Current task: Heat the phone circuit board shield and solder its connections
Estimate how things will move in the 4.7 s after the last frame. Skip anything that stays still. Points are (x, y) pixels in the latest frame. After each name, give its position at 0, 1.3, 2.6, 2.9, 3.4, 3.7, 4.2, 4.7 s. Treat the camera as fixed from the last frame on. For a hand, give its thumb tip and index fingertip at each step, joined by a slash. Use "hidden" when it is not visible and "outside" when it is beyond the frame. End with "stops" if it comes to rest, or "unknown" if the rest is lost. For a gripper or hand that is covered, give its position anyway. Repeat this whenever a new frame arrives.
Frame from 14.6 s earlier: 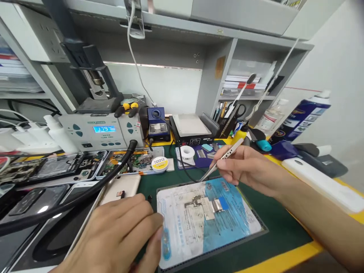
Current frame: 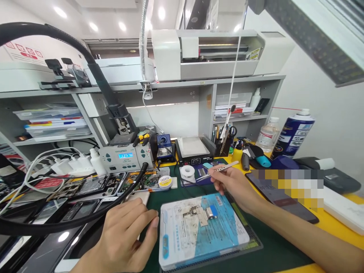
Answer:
metal tweezers: (219, 170) (191, 169) (189, 172) stops
left hand: (151, 216)/(159, 220) (150, 220)/(155, 229) (154, 234)/(158, 244) (150, 229)/(153, 241) (147, 222)/(152, 222) (145, 213)/(153, 203) (218, 213)/(228, 192) (227, 208)/(237, 190)
right hand: (206, 169)/(212, 180) (195, 166)/(196, 168) (292, 212)/(297, 195) (295, 211)/(302, 198) (244, 193)/(246, 171) (168, 186)/(167, 151) (194, 172)/(201, 141) (214, 156)/(212, 138)

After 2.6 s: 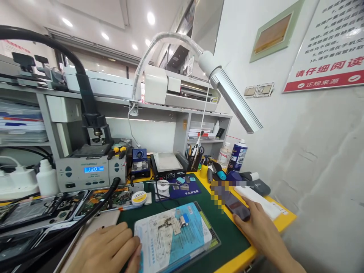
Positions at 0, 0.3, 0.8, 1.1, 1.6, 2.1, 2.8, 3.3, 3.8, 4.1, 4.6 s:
blue-tipped metal clip with phone circuit board: (176, 224) (176, 224) (176, 224) (176, 224) (176, 224) (176, 224) (176, 224) (176, 224) (176, 224) (176, 222) (170, 210)
left hand: (135, 243)/(135, 256) (131, 238)/(133, 251) (126, 234)/(133, 232) (130, 220)/(141, 208) (191, 212)/(198, 194) (197, 209)/(203, 194) (195, 199)/(200, 192) (190, 196)/(197, 187) (155, 201)/(156, 205) (145, 208)/(149, 207) (146, 214)/(150, 211)
right hand: (238, 210)/(241, 198) (239, 210)/(243, 200) (208, 196)/(210, 180) (148, 197)/(150, 164) (171, 183)/(178, 156) (187, 169)/(186, 154) (180, 173)/(182, 159) (183, 176)/(185, 158) (181, 190)/(182, 192) (184, 219)/(187, 213) (179, 217)/(185, 210)

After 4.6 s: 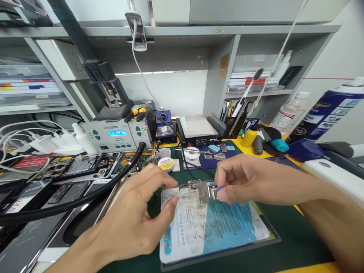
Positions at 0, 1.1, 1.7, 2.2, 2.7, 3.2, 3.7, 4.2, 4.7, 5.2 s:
left hand: (170, 192)/(176, 189) (171, 191)/(176, 185) (171, 192)/(176, 185) (171, 192)/(176, 188) (171, 194)/(174, 188) (172, 194)/(174, 190) (172, 196)/(172, 194) (173, 195)/(174, 192) (173, 195)/(173, 193) (173, 197)/(176, 197)
right hand: (218, 208)/(228, 197) (217, 206)/(215, 185) (215, 203)/(218, 191) (217, 205)/(220, 194) (218, 205)/(220, 194) (218, 202)/(223, 193) (216, 200)/(222, 193) (217, 201)/(222, 193) (218, 204)/(223, 196) (215, 209)/(219, 197)

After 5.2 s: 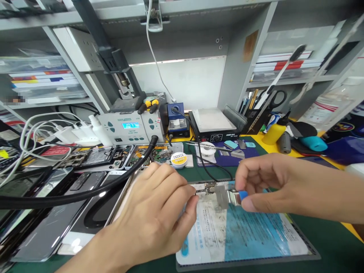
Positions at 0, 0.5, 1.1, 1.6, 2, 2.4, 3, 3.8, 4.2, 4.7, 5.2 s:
metal tweezers: (209, 146) (209, 146) (209, 146) (212, 147) (248, 133) (232, 132) (187, 139) (187, 136) (233, 115) (223, 148) (207, 161)
left hand: (190, 195)/(194, 196) (191, 198)/(196, 197) (186, 193)/(193, 192) (163, 165)/(167, 166) (135, 145)/(139, 148) (129, 141)/(135, 144) (123, 138)/(130, 142) (123, 139)/(131, 141) (149, 153)/(152, 154) (179, 180)/(177, 164) (181, 185)/(181, 181)
right hand: (240, 214)/(243, 200) (233, 204)/(239, 194) (241, 204)/(244, 193) (221, 154)/(224, 152) (248, 122)/(251, 135) (223, 131)/(229, 137) (177, 136)/(182, 136) (180, 133)/(184, 134) (222, 113)/(230, 128) (222, 141)/(222, 154) (212, 149)/(212, 168)

